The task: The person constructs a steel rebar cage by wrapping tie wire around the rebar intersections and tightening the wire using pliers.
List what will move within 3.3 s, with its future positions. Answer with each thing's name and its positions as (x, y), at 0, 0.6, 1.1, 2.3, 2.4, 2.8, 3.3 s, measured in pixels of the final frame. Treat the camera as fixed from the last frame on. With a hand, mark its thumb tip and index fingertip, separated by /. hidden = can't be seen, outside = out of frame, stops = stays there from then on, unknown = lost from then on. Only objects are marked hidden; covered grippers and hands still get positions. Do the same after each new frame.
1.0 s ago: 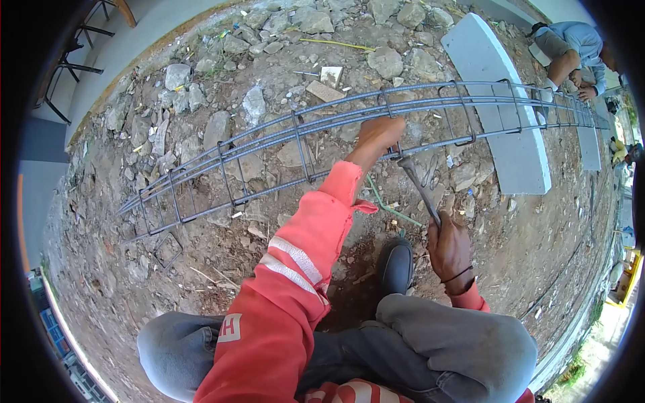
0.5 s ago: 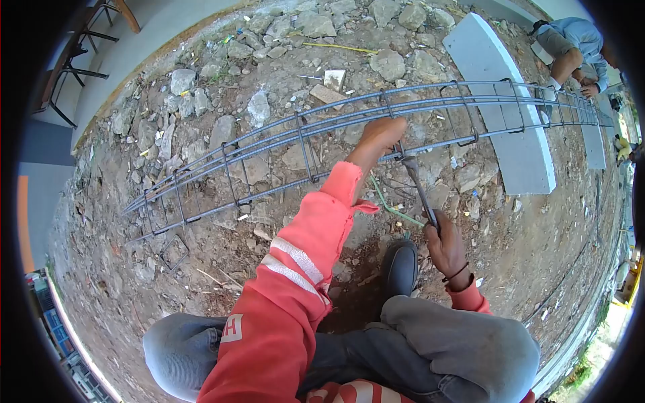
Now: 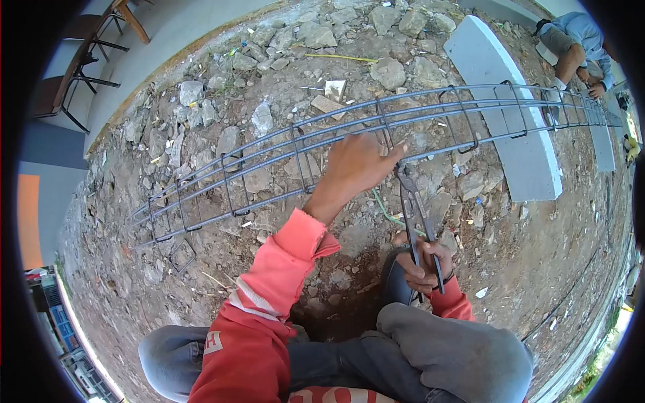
long dark metal pliers: (417, 222) (423, 233) (437, 228) hidden hidden hidden hidden
left hand: (394, 158)/(370, 168) (403, 194)/(387, 186) (382, 191)/(388, 195) (470, 177)/(475, 177) (464, 165)/(466, 167) (459, 166)/(462, 171) (466, 170)/(467, 166)
right hand: (427, 243)/(395, 240) (428, 258)/(404, 243) (436, 240)/(449, 211) (473, 198)/(467, 195) (470, 197)/(464, 195) (466, 199)/(460, 195) (464, 198)/(458, 190)

